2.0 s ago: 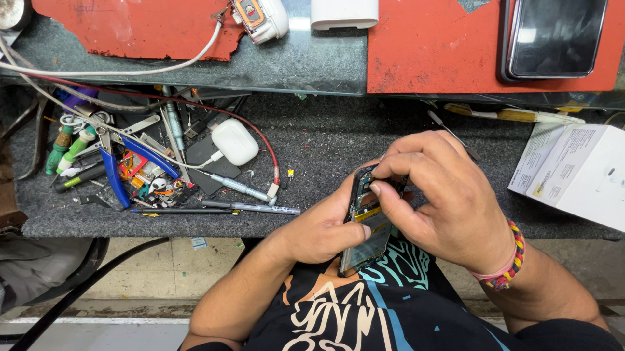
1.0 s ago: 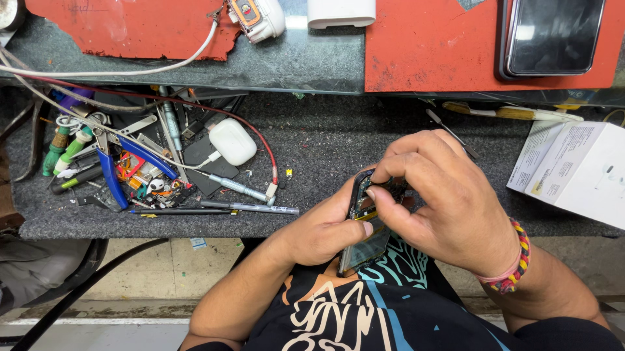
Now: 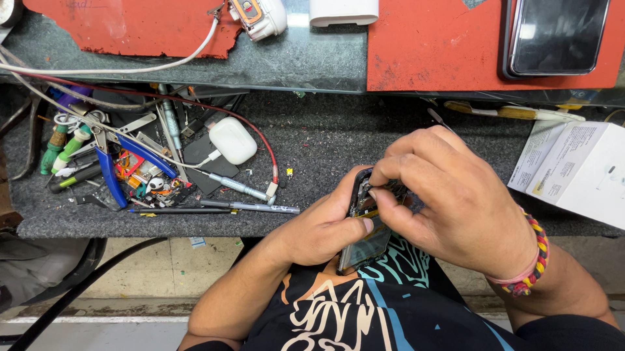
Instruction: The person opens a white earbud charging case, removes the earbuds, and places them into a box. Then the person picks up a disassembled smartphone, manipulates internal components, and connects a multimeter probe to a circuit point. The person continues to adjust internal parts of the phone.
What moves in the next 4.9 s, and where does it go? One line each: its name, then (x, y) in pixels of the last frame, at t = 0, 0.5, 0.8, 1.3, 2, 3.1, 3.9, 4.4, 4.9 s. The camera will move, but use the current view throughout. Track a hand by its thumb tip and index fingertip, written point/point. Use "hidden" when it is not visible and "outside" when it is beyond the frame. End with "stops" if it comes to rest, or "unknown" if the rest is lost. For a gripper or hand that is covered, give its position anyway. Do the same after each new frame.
disassembled smartphone with exposed battery: (367, 222) (368, 218) (369, 217) (369, 218) (370, 223) (381, 226) (378, 224) (383, 207) (389, 199)
blue phone motherboard with copper shield: (366, 197) (370, 191) (371, 191) (372, 193) (371, 197) (387, 208) (385, 199) (392, 177) (403, 166)
left hand: (363, 226)/(384, 176) (357, 222)/(384, 178) (358, 219)/(385, 177) (370, 210)/(389, 189) (370, 209)/(384, 192) (370, 224)/(390, 186) (371, 211)/(387, 170) (385, 215)/(384, 179) (391, 206)/(393, 170)
right hand: (378, 199)/(382, 178) (385, 199)/(382, 181) (382, 194)/(385, 174) (383, 193)/(383, 175) (389, 204)/(373, 184) (425, 196)/(417, 176) (419, 190)/(419, 174) (428, 169)/(427, 156) (440, 161)/(438, 147)

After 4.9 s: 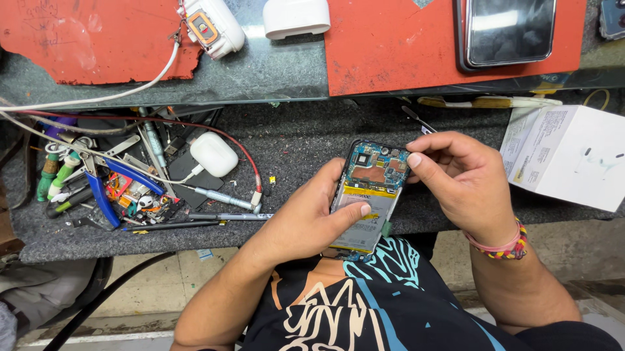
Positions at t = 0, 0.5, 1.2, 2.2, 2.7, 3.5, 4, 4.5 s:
disassembled smartphone with exposed battery: (366, 202) (347, 177) (357, 159) (375, 160) (371, 165) stops
blue phone motherboard with copper shield: (377, 168) (372, 154) (384, 130) (398, 132) (396, 137) (398, 142) (391, 137) (392, 137)
left hand: (367, 210)/(368, 173) (356, 183)/(350, 145) (364, 157)/(368, 141) (374, 148)/(393, 127) (379, 155)/(396, 128) (380, 160)/(397, 129) (374, 146)/(394, 127) (376, 145)/(392, 128)
right hand: (414, 160)/(412, 146) (408, 172)/(405, 157) (394, 162)/(411, 133) (404, 154)/(430, 121) (389, 150)/(409, 124) (390, 154)/(413, 127) (389, 148)/(408, 129) (387, 147)/(403, 124)

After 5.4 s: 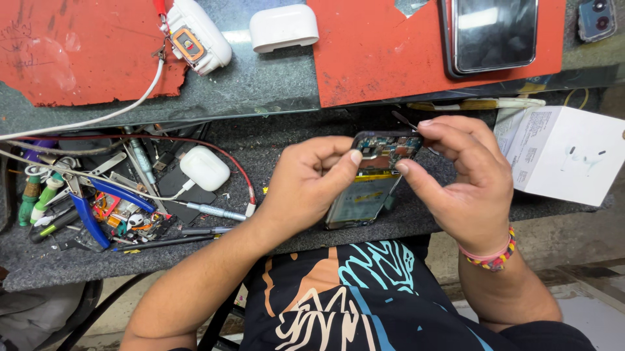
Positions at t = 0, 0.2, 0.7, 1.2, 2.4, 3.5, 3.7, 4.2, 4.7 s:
disassembled smartphone with exposed battery: (369, 181) (366, 187) (366, 226) (368, 228) (369, 235) (370, 241) stops
blue phone motherboard with copper shield: (386, 153) (372, 162) (370, 200) (375, 212) (374, 215) (373, 224) stops
left hand: (356, 159)/(370, 151) (341, 172)/(353, 165) (343, 220)/(349, 178) (352, 231)/(358, 189) (353, 228)/(361, 202) (361, 230)/(352, 220) stops
right hand: (403, 163)/(425, 128) (401, 179)/(414, 146) (389, 208)/(404, 178) (395, 213)/(413, 184) (393, 211)/(404, 193) (388, 223)/(400, 207) (387, 227)/(398, 210) (390, 230)/(402, 210) (387, 229)/(392, 212)

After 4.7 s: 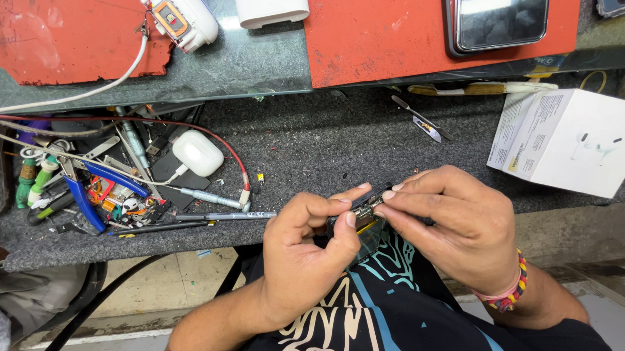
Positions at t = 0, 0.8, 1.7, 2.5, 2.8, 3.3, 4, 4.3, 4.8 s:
disassembled smartphone with exposed battery: (363, 228) (358, 222) (362, 208) (350, 197) (351, 193) (339, 213) (333, 225) (341, 211) (344, 215)
blue phone motherboard with copper shield: (366, 211) (362, 201) (365, 182) (345, 161) (336, 161) (318, 175) (326, 186) (341, 175) (348, 181)
left hand: (354, 220)/(346, 209) (342, 210)/(341, 195) (356, 206)/(350, 161) (326, 178)/(321, 142) (322, 179)/(311, 131) (330, 192)/(326, 136) (313, 202)/(342, 126) (315, 173)/(361, 126) (340, 191)/(366, 132)
right hand: (384, 216)/(389, 197) (383, 205)/(392, 183) (396, 182)/(395, 158) (360, 225)/(381, 162) (348, 255)/(366, 161) (364, 262)/(343, 197) (361, 220)/(363, 198) (370, 204)/(371, 174) (372, 205)/(374, 189)

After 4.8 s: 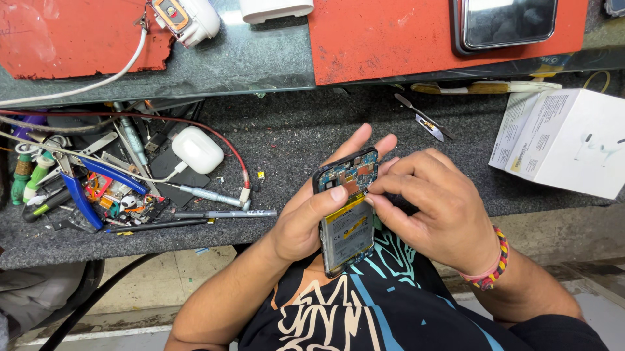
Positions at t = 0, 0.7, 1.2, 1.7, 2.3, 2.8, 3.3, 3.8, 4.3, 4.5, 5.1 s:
disassembled smartphone with exposed battery: (346, 213) (351, 217) (351, 217) (350, 215) (350, 215) (349, 215) (351, 217) (357, 215) (360, 213) stops
blue phone motherboard with copper shield: (350, 178) (357, 186) (358, 186) (356, 180) (356, 180) (355, 180) (356, 184) (364, 183) (366, 187) (368, 184) (369, 195)
left hand: (342, 189)/(368, 130) (354, 203)/(373, 137) (355, 199)/(374, 137) (334, 185)/(370, 132) (323, 183)/(371, 133) (319, 181)/(368, 132) (321, 180)/(374, 136) (339, 192)/(375, 149) (346, 194)/(371, 160) (348, 196)/(368, 154) (353, 208)/(365, 153)
right hand: (373, 203)/(376, 187) (378, 209)/(379, 193) (378, 206)/(385, 195) (367, 216)/(363, 200) (366, 214)/(369, 203) (358, 224)/(346, 208) (362, 228)/(361, 215) (374, 194)/(376, 150) (398, 186)/(403, 165) (393, 191)/(398, 171) (389, 201)/(396, 183)

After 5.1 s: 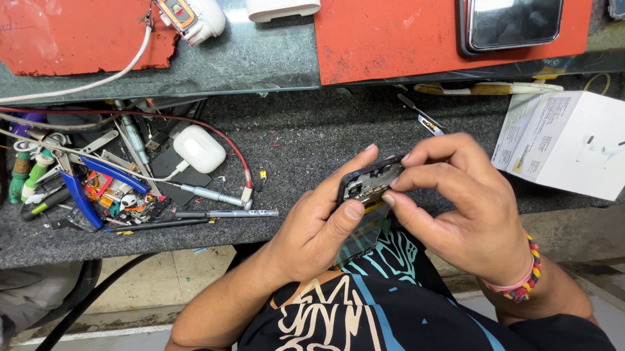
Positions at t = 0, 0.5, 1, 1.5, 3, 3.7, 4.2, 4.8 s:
blue phone motherboard with copper shield: (372, 194) (374, 185) (376, 191) (371, 204) (415, 199) (378, 188) (373, 186) (373, 187)
left hand: (357, 208)/(368, 152) (331, 192)/(355, 139) (336, 193)/(357, 141) (329, 199)/(330, 131) (391, 220)/(386, 205) (372, 211)/(385, 200) (370, 207)/(382, 185) (370, 209)/(382, 180)
right hand: (392, 200)/(399, 183) (420, 175)/(423, 171) (421, 176)/(436, 184) (420, 194)/(440, 201) (459, 189)/(487, 186) (426, 181)/(443, 179) (415, 180)/(413, 169) (409, 176)/(407, 164)

